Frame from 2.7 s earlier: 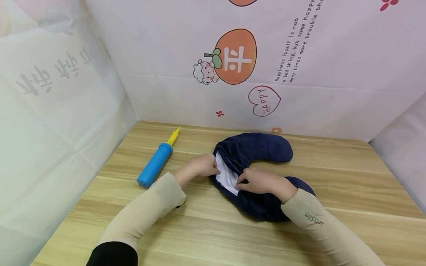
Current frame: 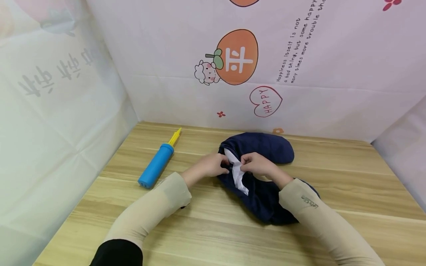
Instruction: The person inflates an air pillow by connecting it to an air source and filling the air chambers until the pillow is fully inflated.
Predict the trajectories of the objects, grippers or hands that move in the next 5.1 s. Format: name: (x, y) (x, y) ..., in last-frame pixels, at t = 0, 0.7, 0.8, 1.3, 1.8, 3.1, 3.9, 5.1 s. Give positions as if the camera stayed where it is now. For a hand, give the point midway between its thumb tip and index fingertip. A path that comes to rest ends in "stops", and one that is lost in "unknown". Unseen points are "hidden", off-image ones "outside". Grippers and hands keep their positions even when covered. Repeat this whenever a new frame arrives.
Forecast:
left hand: (233, 170) (233, 168) (232, 167) (232, 169) (229, 166) (232, 164) (239, 161) (237, 163)
right hand: (248, 170) (239, 160) (234, 162) (236, 166) (235, 165) (235, 166) (240, 157) (238, 164)

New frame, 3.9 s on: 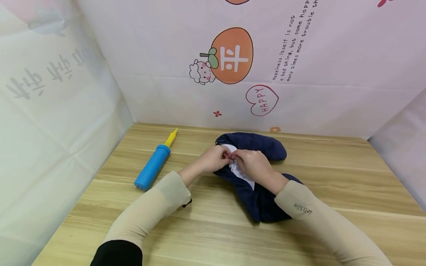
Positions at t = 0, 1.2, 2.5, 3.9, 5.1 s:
left hand: (236, 161) (234, 163) (234, 160) (193, 143) (167, 152)
right hand: (237, 157) (235, 164) (238, 167) (234, 169) (234, 170)

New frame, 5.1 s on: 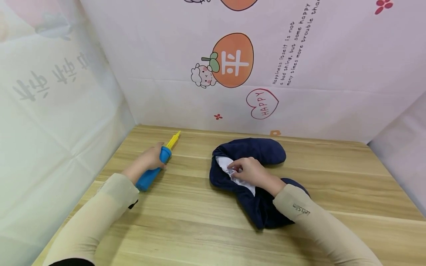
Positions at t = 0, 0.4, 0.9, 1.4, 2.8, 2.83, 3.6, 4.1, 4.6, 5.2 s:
blue and yellow hand air pump: (158, 163) (160, 152) (162, 145) (170, 154) (179, 161) (179, 161) (183, 159) (183, 160) (183, 164) (182, 164)
left hand: (168, 154) (167, 148) (170, 143) (180, 153) (191, 161) (191, 161) (195, 163) stops

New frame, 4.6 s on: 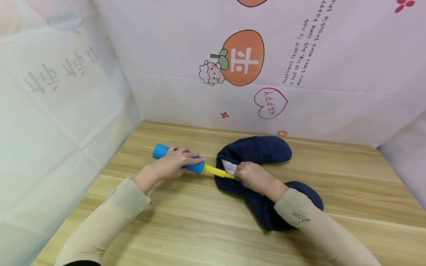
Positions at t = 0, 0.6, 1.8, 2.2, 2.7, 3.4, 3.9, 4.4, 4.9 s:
navy U-shaped inflatable neck pillow: (244, 186) (245, 183) (247, 185) (246, 185) (246, 185) (248, 184) (253, 182) (256, 182) (258, 181)
blue and yellow hand air pump: (189, 163) (188, 162) (191, 162) (191, 166) (192, 165) (193, 165) (198, 165) (200, 161) (202, 165)
right hand: (242, 177) (243, 176) (244, 176) (244, 176) (244, 175) (246, 173) (252, 171) stops

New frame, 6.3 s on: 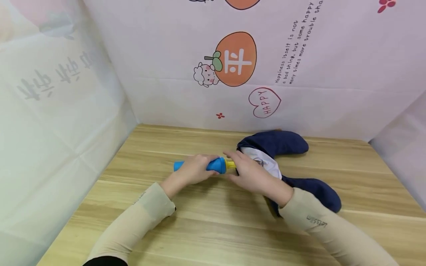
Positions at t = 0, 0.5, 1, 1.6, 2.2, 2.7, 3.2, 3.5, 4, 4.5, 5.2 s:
navy U-shaped inflatable neck pillow: (273, 168) (273, 168) (276, 169) (279, 168) (283, 168) (282, 169) (278, 168) (281, 167) (290, 165) (286, 166) (285, 168)
blue and yellow hand air pump: (212, 166) (211, 165) (211, 165) (202, 163) (183, 161) (199, 160) (214, 161) (210, 157) (193, 159) (204, 160) (214, 161)
left hand: (223, 165) (223, 165) (224, 166) (204, 168) (184, 165) (202, 163) (217, 164) (213, 160) (196, 162) (207, 163) (217, 166)
right hand: (229, 162) (231, 160) (231, 168) (237, 166) (240, 167) (238, 167) (235, 166) (239, 164) (249, 163) (244, 164) (241, 167)

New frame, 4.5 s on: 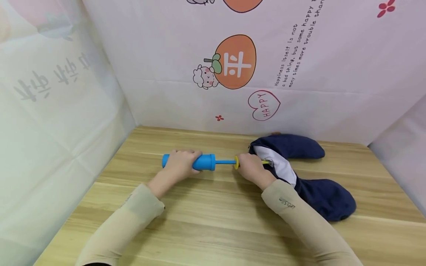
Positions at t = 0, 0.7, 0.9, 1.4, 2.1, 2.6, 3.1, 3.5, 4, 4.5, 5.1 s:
navy U-shaped inflatable neck pillow: (285, 169) (283, 171) (289, 171) (291, 170) (286, 172) (285, 171) (298, 167) (298, 169) (289, 169) (283, 170) (294, 167)
blue and yellow hand air pump: (202, 162) (212, 164) (205, 163) (185, 163) (205, 162) (212, 161) (195, 160) (192, 162) (207, 162) (214, 165) (206, 163)
left hand: (205, 165) (216, 168) (209, 167) (188, 166) (210, 163) (216, 165) (198, 163) (195, 164) (212, 165) (217, 169) (211, 166)

